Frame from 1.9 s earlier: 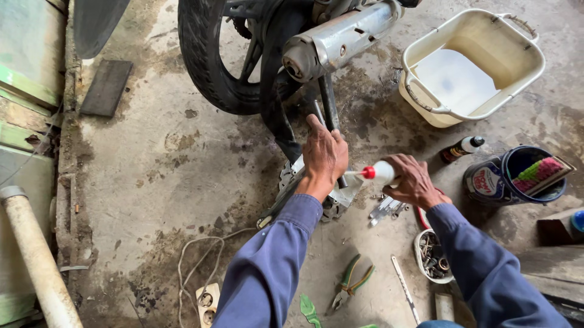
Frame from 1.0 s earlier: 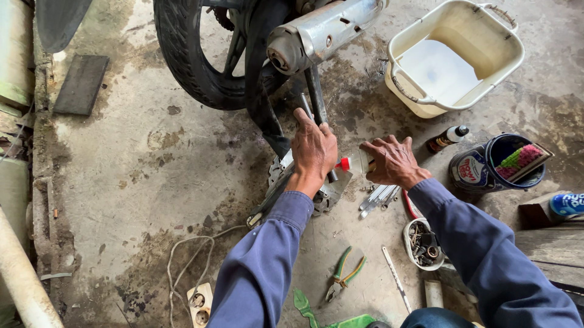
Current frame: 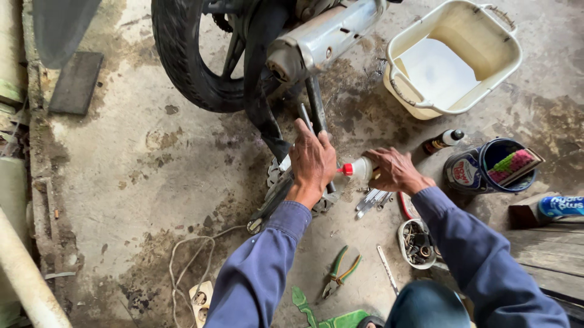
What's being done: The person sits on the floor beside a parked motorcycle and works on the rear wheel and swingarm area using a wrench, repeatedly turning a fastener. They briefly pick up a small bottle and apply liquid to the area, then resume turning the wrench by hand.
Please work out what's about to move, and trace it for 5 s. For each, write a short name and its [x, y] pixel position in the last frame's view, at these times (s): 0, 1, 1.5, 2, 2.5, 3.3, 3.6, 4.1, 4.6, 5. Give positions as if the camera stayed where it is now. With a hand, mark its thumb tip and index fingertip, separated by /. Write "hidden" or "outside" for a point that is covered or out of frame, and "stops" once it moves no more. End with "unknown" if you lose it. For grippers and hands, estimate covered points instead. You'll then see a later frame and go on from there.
white squeeze bottle with red cap: [364, 169] [450, 149] [454, 167] stops
left hand: [322, 132]/[306, 125] [349, 100]/[329, 91] [352, 119]/[323, 115] [345, 110]/[335, 128] [344, 131]/[330, 144] [350, 129]/[335, 141] [349, 132]/[335, 143] [351, 133]/[337, 144] [352, 135]/[337, 145] [355, 137]/[339, 146]
right hand: [372, 186]/[365, 154] [455, 134]/[483, 119] [393, 147]/[385, 144] [338, 132]/[339, 143] [334, 136]/[336, 144] [352, 140]/[351, 136] [356, 139]/[347, 138] [351, 142]/[344, 145] [354, 141]/[344, 147] [359, 140]/[345, 141]

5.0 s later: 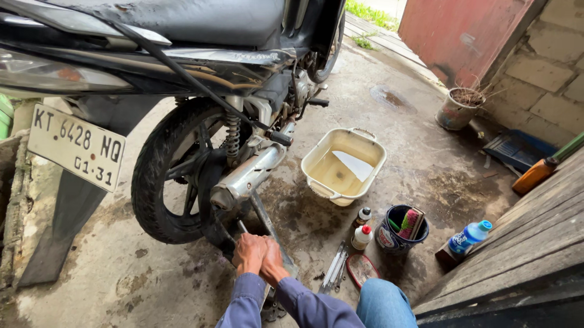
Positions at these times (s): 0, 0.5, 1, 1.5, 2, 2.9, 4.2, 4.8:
right hand: [260, 235]/[254, 238] [259, 238]/[257, 242] [256, 241]/[259, 242] [267, 234]/[260, 242] [266, 234]/[258, 238] [256, 239]/[258, 243] [257, 240]/[256, 244] [254, 245]/[255, 246]

